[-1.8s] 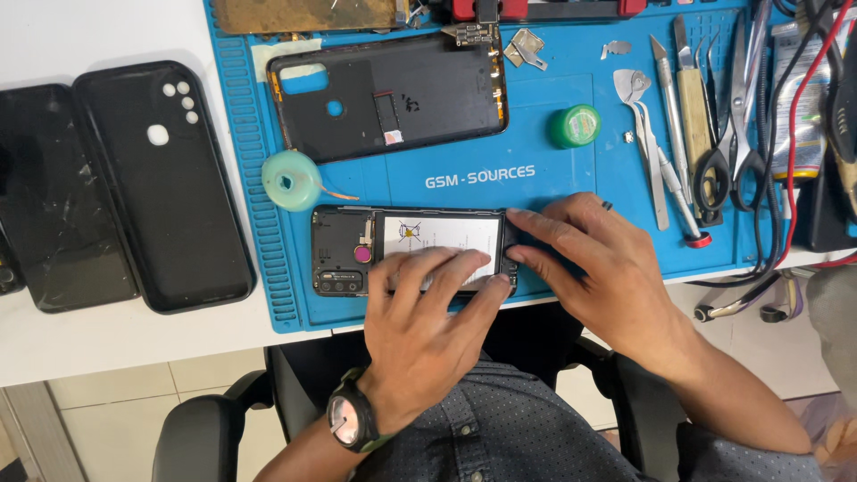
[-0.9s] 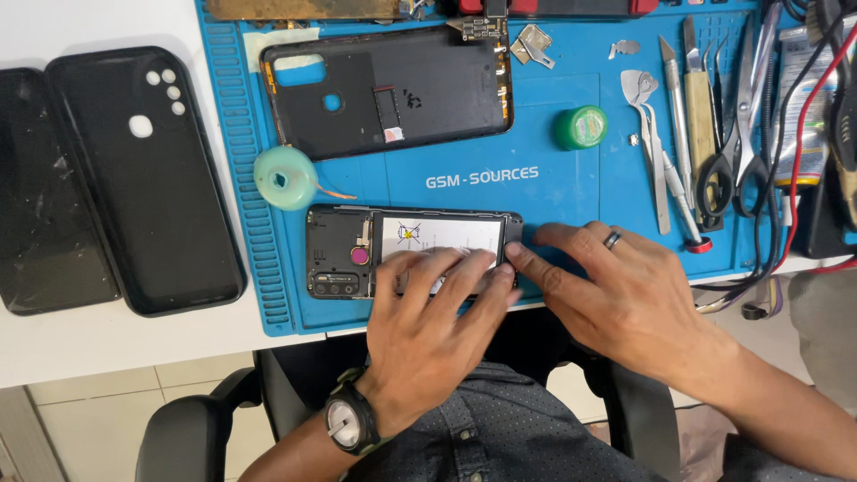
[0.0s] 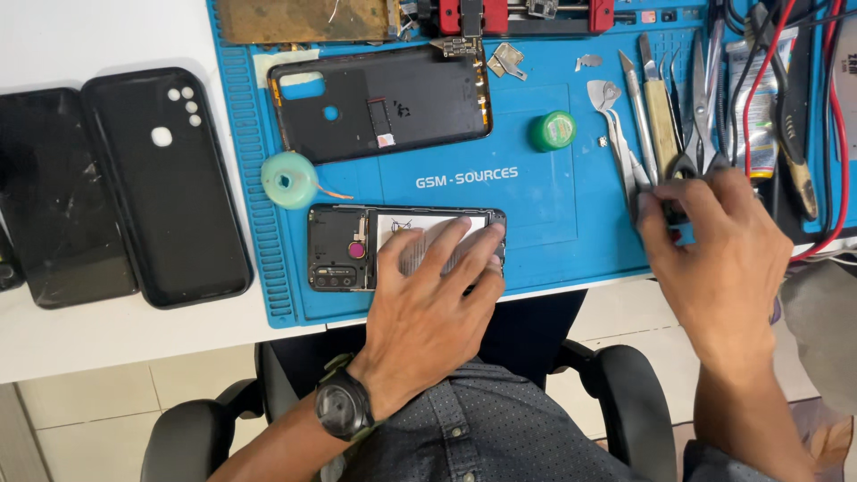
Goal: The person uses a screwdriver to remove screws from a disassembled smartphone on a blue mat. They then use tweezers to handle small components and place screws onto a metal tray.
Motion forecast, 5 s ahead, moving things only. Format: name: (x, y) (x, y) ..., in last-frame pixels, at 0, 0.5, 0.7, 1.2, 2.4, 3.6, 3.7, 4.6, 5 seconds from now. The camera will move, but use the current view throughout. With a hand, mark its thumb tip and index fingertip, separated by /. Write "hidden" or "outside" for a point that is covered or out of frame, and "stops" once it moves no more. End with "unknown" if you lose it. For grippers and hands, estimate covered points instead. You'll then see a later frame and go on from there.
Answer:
silver screwdriver with red cap: (645, 185) (725, 200) (611, 208) (459, 87) (589, 192) (593, 206) (588, 205) stops
left hand: (493, 269)/(489, 274) (486, 279)/(489, 280) (484, 281)/(488, 278) (475, 280)/(480, 274) (489, 275)/(487, 271) (492, 277)/(503, 241) stops
right hand: (650, 195)/(660, 194) (735, 218)/(767, 216) (638, 213)/(667, 207) (453, 85)/outside (609, 175)/(650, 132) (614, 193)/(666, 158) (607, 194)/(657, 158) (606, 198)/(659, 167) (604, 192)/(652, 156)

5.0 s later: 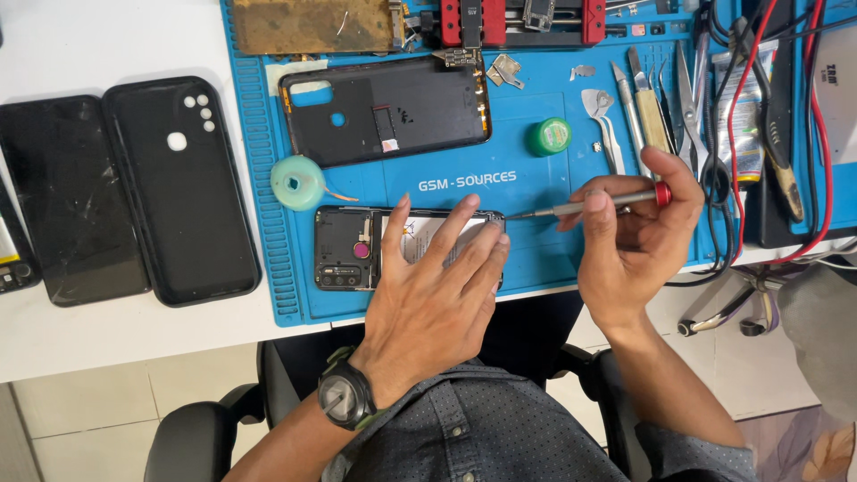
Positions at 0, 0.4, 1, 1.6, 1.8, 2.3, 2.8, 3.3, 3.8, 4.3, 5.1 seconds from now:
silver screwdriver with red cap: (585, 206) (591, 207) (582, 222) (531, 223) (530, 223) (528, 222) (520, 215) (484, 72) (481, 90) (589, 208) (583, 214)
left hand: (495, 277)/(505, 242) (497, 280)/(503, 242) (495, 280)/(503, 242) (493, 284)/(499, 248) (491, 283)/(498, 248) (491, 281)/(499, 247) (491, 281)/(500, 246) (490, 282)/(497, 249) (489, 277)/(489, 257) (468, 267)/(469, 249) (488, 276)/(491, 252)
right hand: (601, 194)/(647, 160) (611, 192)/(656, 162) (570, 219)/(605, 186) (520, 224)/(506, 183) (525, 227)/(497, 178) (517, 219)/(493, 165) (526, 228)/(483, 147) (467, 65)/outside (468, 82)/(499, 1) (595, 175)/(622, 159) (587, 183)/(621, 168)

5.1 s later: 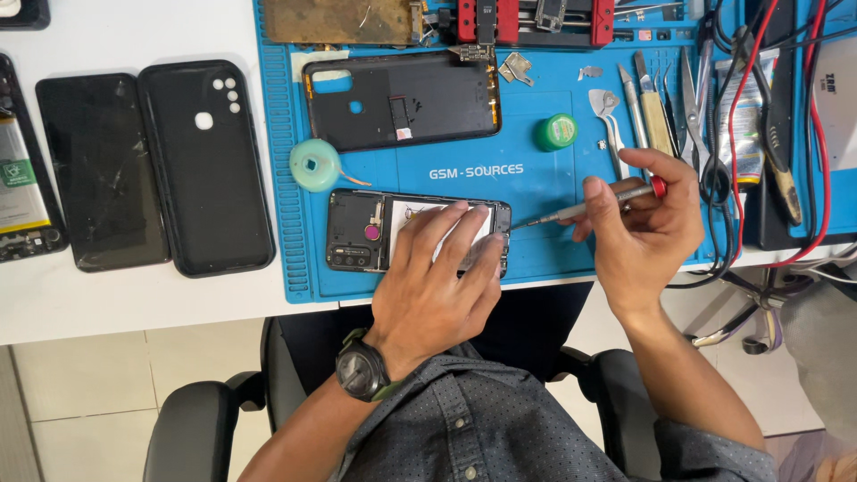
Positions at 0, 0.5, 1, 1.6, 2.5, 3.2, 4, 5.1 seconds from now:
silver screwdriver with red cap: (588, 206) (546, 240) (544, 230) (541, 229) (506, 91) (595, 173) (578, 221) hidden
left hand: (495, 261)/(498, 239) (498, 256)/(498, 244) (495, 259)/(494, 244) (496, 258)/(495, 247) (490, 262)/(492, 254) (483, 264)/(492, 262) (491, 268)/(492, 253) (494, 280)/(486, 245)
right hand: (593, 177)/(626, 163) (555, 251)/(545, 212) (534, 220)/(521, 170) (538, 219)/(507, 175) (493, 86)/(518, 1) (593, 150)/(630, 103) (583, 201)/(611, 168) (516, 257)/(486, 190)

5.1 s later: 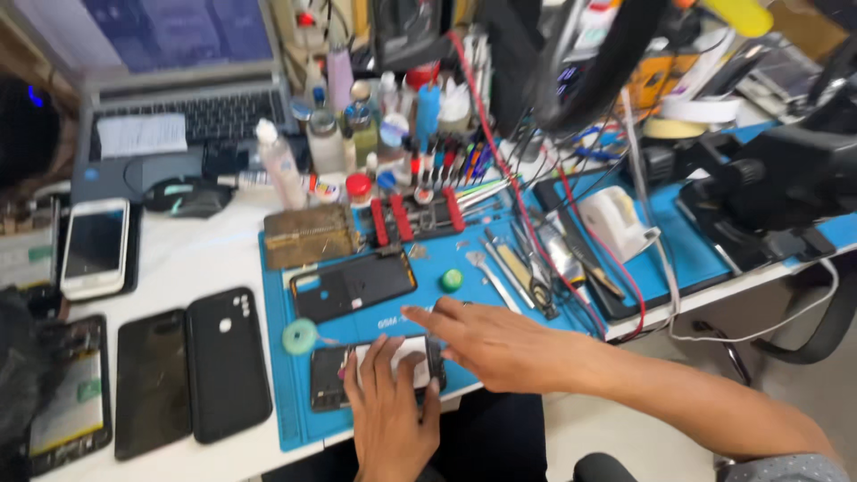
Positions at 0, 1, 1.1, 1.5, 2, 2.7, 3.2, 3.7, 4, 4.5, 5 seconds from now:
silver screwdriver with red cap: hidden (449, 339) (444, 340) (385, 244) (415, 271) (466, 339) (465, 338) (466, 341) (457, 341) (443, 342) (443, 335)
left hand: (433, 384)/(420, 359) (458, 421)/(458, 401) (467, 426)/(459, 395) (461, 428)/(457, 388) stops
right hand: (437, 357)/(405, 318) (441, 354)/(404, 308) (437, 340)/(407, 301) (379, 245)/(380, 213) (416, 268)/(425, 232) (466, 337)/(478, 304) (464, 336)/(474, 301) (460, 341)/(467, 310) (442, 357)/(435, 339) (437, 353)/(399, 313) (436, 346)/(407, 313)

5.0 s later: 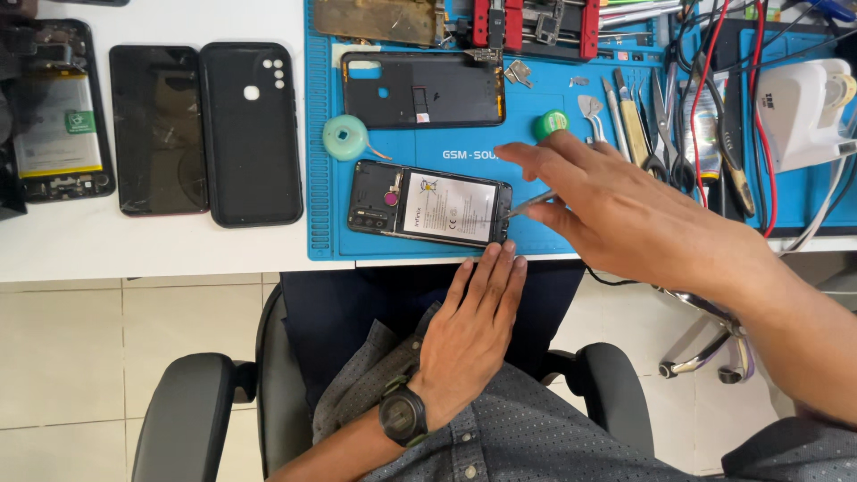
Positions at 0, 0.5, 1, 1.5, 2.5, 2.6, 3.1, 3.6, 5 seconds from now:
silver screwdriver with red cap: (540, 201) (537, 204) (537, 203) (485, 59) (568, 181) stops
left hand: (511, 306)/(523, 263) (514, 305)/(521, 264) (510, 304)/(520, 265) (506, 306)/(521, 262) (504, 211)/(493, 202) (504, 211)/(494, 201) (492, 207)/(493, 207) (478, 208)/(486, 209) (476, 209)/(485, 211)
right hand: (526, 211)/(501, 158) (524, 216)/(490, 158) (517, 215)/(487, 154) (476, 54)/outside (577, 152)/(603, 137) (572, 154)/(599, 139) (578, 152)/(605, 139) (572, 152)/(598, 138) (576, 157)/(603, 146)

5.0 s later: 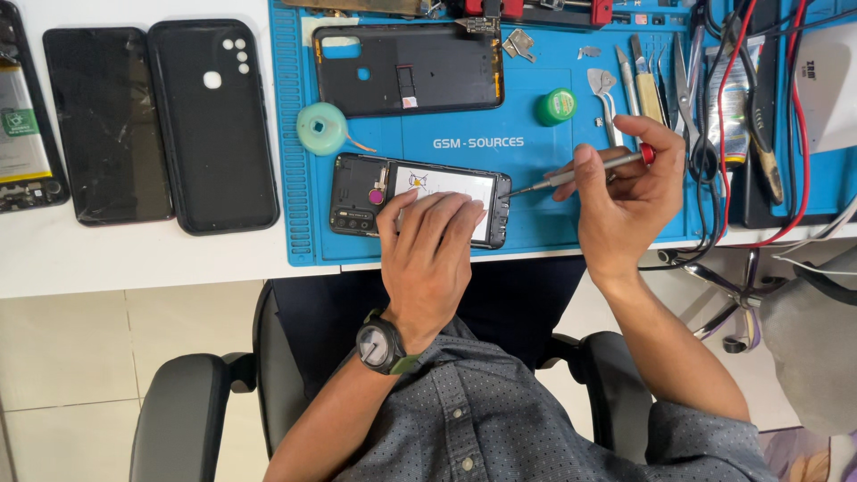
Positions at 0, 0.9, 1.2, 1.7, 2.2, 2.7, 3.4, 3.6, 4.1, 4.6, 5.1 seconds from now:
silver screwdriver with red cap: (576, 174) (548, 189) (533, 187) (524, 190) (521, 187) (531, 179) (545, 213) (543, 210) (557, 223) (545, 227) (538, 231)
left hand: (470, 207)/(480, 209) (457, 210)/(473, 208) (447, 213)/(469, 210) (464, 212)/(467, 215) (472, 218)/(464, 228) (476, 219)/(465, 231) (488, 222)/(473, 225) (488, 222)/(473, 225) (492, 235)/(471, 218) (502, 245)/(491, 212) (502, 244)/(494, 214)
right hand: (584, 144)/(617, 131) (533, 202)/(539, 143) (524, 182)/(511, 146) (520, 180)/(501, 142) (522, 182)/(497, 135) (520, 184)/(486, 123) (535, 221)/(500, 151) (534, 221)/(502, 152) (540, 235)/(503, 192) (528, 240)/(491, 198) (525, 241)/(486, 186)

